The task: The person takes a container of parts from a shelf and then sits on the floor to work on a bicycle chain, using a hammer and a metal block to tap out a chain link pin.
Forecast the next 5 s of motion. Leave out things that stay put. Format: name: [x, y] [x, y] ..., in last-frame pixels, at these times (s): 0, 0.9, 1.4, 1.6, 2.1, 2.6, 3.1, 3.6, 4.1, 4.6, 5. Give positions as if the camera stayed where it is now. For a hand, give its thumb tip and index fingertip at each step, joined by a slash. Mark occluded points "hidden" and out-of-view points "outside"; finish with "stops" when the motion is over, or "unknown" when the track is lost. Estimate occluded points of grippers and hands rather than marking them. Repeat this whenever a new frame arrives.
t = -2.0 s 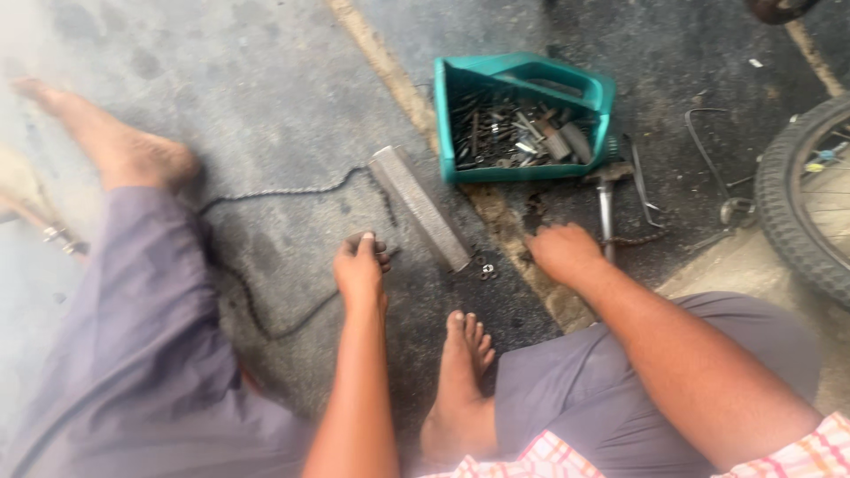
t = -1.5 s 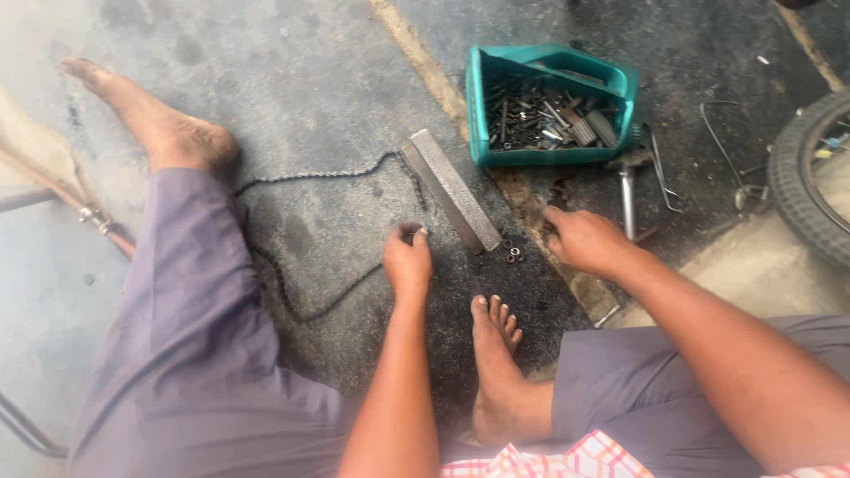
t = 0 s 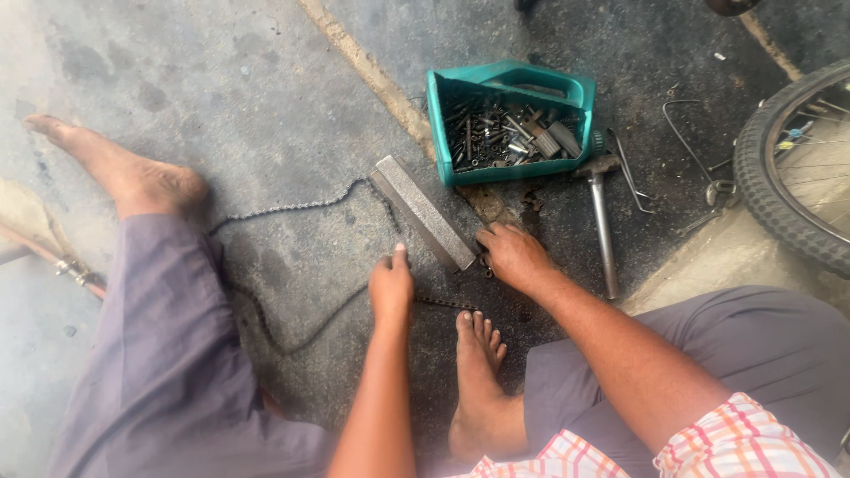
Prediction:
short rusty chain piece: [436, 303] [447, 289] [414, 281] [392, 312] [409, 297] [414, 301] [403, 315] [390, 331] [425, 250] [431, 234] [448, 230]
left hand: [401, 247]/[405, 262] [420, 283]/[417, 261] [417, 294]/[417, 287] [395, 327]/[398, 319] [404, 307]/[410, 306] [411, 309]/[405, 291] [401, 315]/[401, 308] [415, 274]/[411, 269] [426, 251]/[431, 248] [426, 239]/[425, 235] [440, 233]/[438, 230]
right hand: [489, 258]/[482, 238] [530, 181]/[518, 169] [539, 180]/[522, 175] [529, 165]/[518, 160] [486, 159]/[480, 139] [483, 153]/[485, 143] [508, 147]/[510, 140] [439, 238]/[438, 216] [450, 243]/[449, 231] [452, 226]/[446, 213] [566, 201]/[581, 187]

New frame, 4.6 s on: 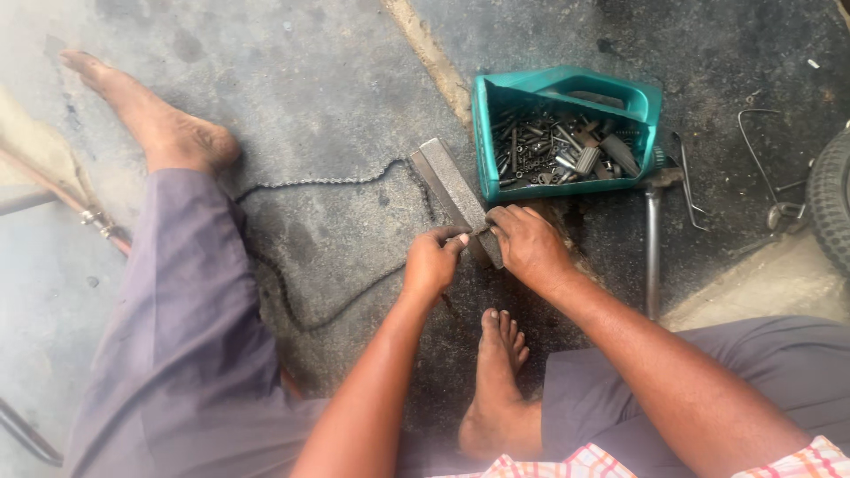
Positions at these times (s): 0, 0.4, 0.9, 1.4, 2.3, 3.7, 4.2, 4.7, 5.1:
short rusty chain piece: [470, 236] [486, 233] [492, 230] [483, 231] [479, 241] [476, 231] stops
steel-handled hammer: [653, 236] [653, 236] [673, 249] [534, 257] [520, 254] [603, 279] stops
left hand: [463, 238]/[461, 232] [478, 233]/[476, 229] [481, 235]/[479, 231] [472, 234]/[472, 231] [470, 239]/[469, 235] stops
right hand: [493, 230]/[489, 214] [617, 214]/[636, 201] [664, 229]/[668, 234] [530, 258]/[543, 255] [523, 257]/[539, 242] [576, 159]/[539, 153] [565, 160]/[530, 154] [556, 151]/[521, 145] [566, 155]/[545, 156]

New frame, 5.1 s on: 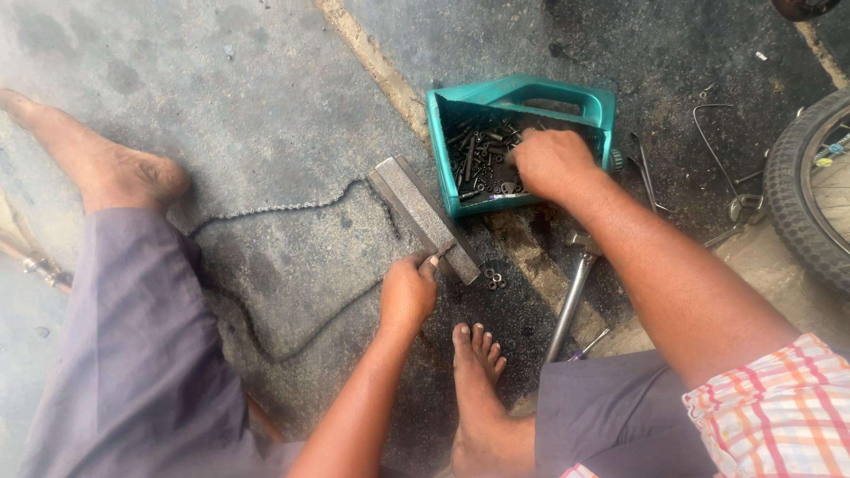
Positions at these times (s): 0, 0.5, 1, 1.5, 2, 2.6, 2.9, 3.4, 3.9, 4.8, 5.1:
steel-handled hammer: [576, 287] [576, 287] [576, 287] [576, 287] [576, 287] [576, 287] [576, 287] [576, 287] [576, 287] [504, 274] [508, 286]
right hand: [526, 169]/[506, 170] [500, 170]/[488, 159] [496, 170]/[480, 164] [501, 175]/[500, 157] [489, 179]/[483, 163] [463, 251]/[460, 239] [457, 253]/[453, 243] [454, 253]/[454, 240] [494, 238]/[498, 217] [498, 276]/[511, 267] [488, 286]/[499, 270]

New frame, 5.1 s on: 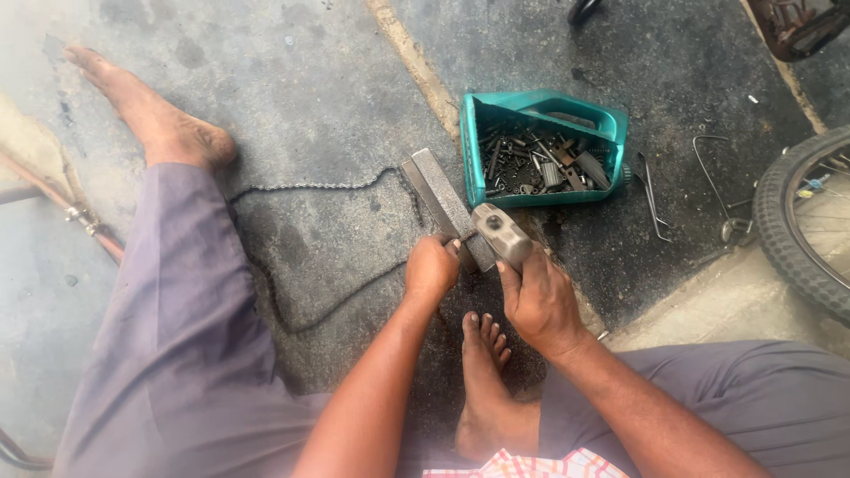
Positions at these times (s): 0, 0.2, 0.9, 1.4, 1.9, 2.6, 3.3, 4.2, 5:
short rusty chain piece: [465, 239] [464, 253] [468, 241] [488, 228] [476, 236] [503, 241] [516, 251] [494, 241] [502, 251]
steel-handled hammer: [521, 266] [500, 267] [578, 283] [580, 248] stops
steel slip-joint pliers: hidden hidden hidden hidden outside outside outside [554, 273] [540, 272]
left hand: [455, 241]/[455, 239] [457, 244]/[455, 240] [468, 249]/[458, 243] [492, 233]/[482, 226] [474, 248]/[476, 241] [500, 255]/[491, 245] [516, 259]/[510, 249] [493, 237]/[506, 236] [506, 248]/[510, 245]
right hand: [502, 265]/[512, 253] [497, 263]/[513, 250] [573, 255]/[579, 267] [692, 288]/[706, 279] outside outside outside [555, 292]/[553, 281] [541, 289]/[546, 288]

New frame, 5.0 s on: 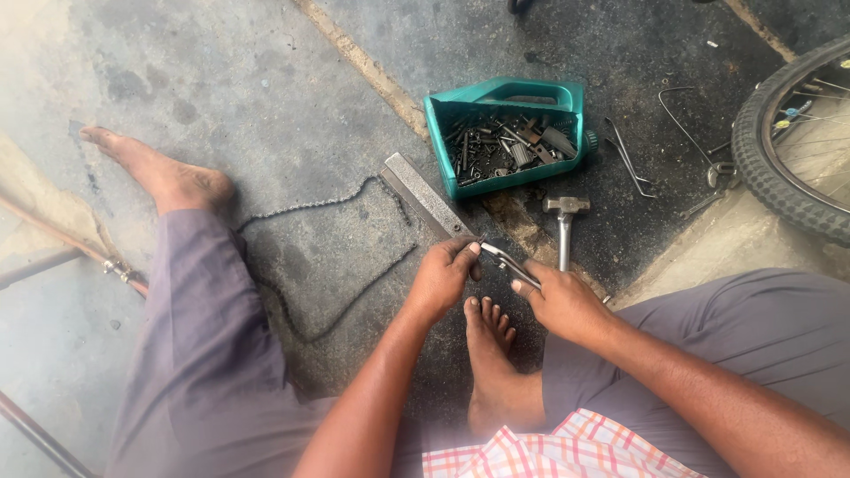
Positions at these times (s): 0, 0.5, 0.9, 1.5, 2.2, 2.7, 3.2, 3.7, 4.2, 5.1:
short rusty chain piece: [474, 252] [477, 246] [474, 245] [456, 227] [472, 246] [474, 244] [411, 295] [409, 292] [421, 284] [470, 257]
steel slip-joint pliers: [514, 267] [516, 267] [513, 267] [518, 260] [511, 260] [513, 258] [514, 258] [520, 254] [526, 256] [522, 210]
left hand: [476, 248]/[482, 244] [477, 245]/[481, 243] [477, 243]/[483, 240] [452, 233]/[455, 221] [477, 254]/[474, 251] [478, 243]/[474, 242] [486, 249]/[481, 242] [487, 249]/[478, 248] [480, 247]/[474, 238] [470, 259]/[471, 255]
right hand: [518, 283]/[527, 282] [517, 281]/[535, 289] [515, 291]/[529, 304] [522, 287]/[530, 285] [527, 279]/[536, 271] [527, 278]/[538, 267] [525, 280]/[533, 274] [518, 272]/[528, 277] [524, 273]/[532, 291] [489, 257]/[487, 249]

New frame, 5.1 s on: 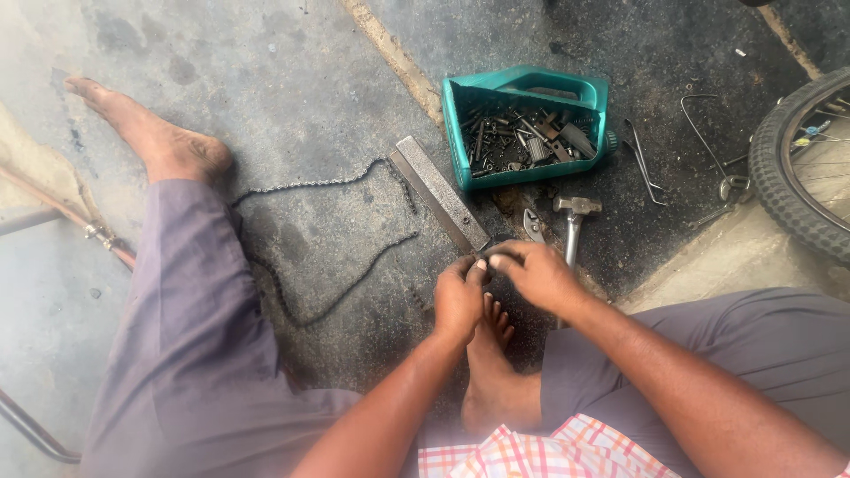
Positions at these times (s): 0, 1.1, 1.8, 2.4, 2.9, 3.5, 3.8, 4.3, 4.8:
long bicycle chain: [308, 183] [308, 183] [305, 180] [359, 224] [353, 225] [356, 228] [357, 231] [355, 233] [351, 236]
short rusty chain piece: [481, 259] [618, 219] [593, 220] hidden hidden hidden hidden hidden hidden
left hand: [479, 261]/[480, 256] [441, 255]/[439, 248] [429, 232]/[428, 235] [478, 254]/[474, 249] [478, 260]/[472, 257] [483, 267]/[479, 268] stops
right hand: [499, 260]/[497, 252] [570, 214]/[570, 209] [505, 241]/[502, 234] [493, 254]/[490, 245] [494, 258]/[489, 252] [499, 267]/[492, 260] [497, 262]/[492, 259] [500, 275]/[498, 270] [495, 266]/[491, 263]

